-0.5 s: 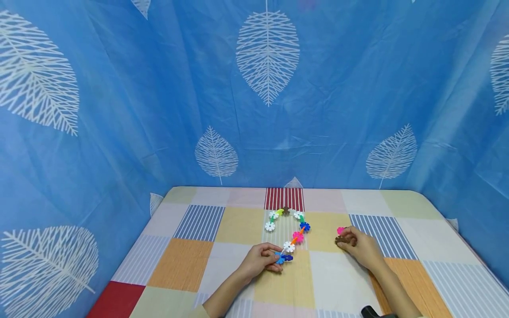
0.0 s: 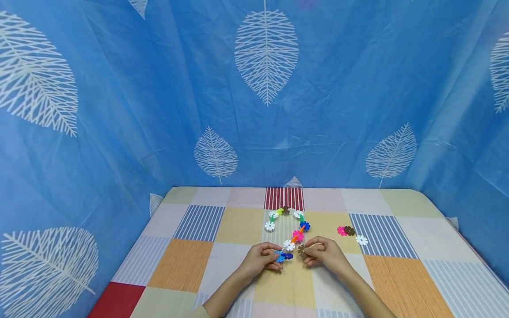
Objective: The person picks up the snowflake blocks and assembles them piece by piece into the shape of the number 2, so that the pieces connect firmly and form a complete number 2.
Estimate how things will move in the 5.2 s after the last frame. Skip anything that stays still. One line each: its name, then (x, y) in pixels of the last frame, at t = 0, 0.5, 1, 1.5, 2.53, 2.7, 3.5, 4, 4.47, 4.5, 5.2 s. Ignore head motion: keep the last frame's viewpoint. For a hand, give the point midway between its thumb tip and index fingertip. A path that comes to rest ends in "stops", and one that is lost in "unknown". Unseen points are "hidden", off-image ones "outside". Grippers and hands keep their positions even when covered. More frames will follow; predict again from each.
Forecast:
brown snowflake block: (301, 250) (296, 257) (295, 259) (295, 261) (296, 260) (296, 261) (296, 260) stops
white snowflake block: (362, 239) (362, 239) (362, 239) (362, 239) (362, 239) (361, 238) (352, 239) (305, 250) (304, 252) stops
right hand: (307, 250) (300, 255) (298, 258) (297, 259) (361, 234) (364, 239) (354, 240) (309, 252) (307, 255) stops

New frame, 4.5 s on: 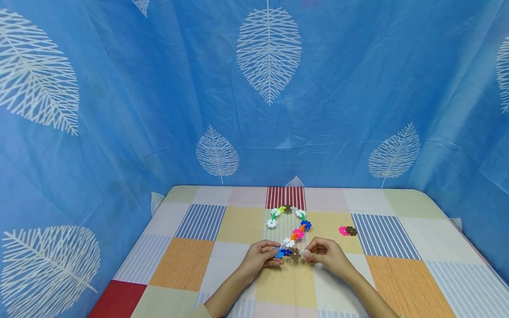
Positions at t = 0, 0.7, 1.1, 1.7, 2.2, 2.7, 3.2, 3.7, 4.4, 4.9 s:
brown snowflake block: (352, 231) (352, 231) (352, 231) (353, 230) (321, 240) (311, 250) stops
right hand: (308, 256) (307, 259) (326, 233) (355, 231) (325, 240) (315, 249) (315, 250) (314, 252) (312, 252) (343, 231)

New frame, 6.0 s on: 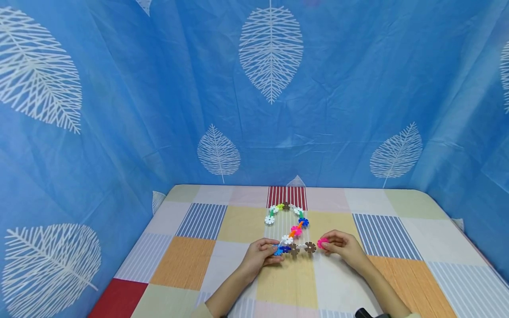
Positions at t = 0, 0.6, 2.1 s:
brown snowflake block: (310, 247) (310, 249) (306, 258)
pink snowflake block: (323, 243) (321, 248) (314, 256)
right hand: (325, 244) (324, 249) (319, 260)

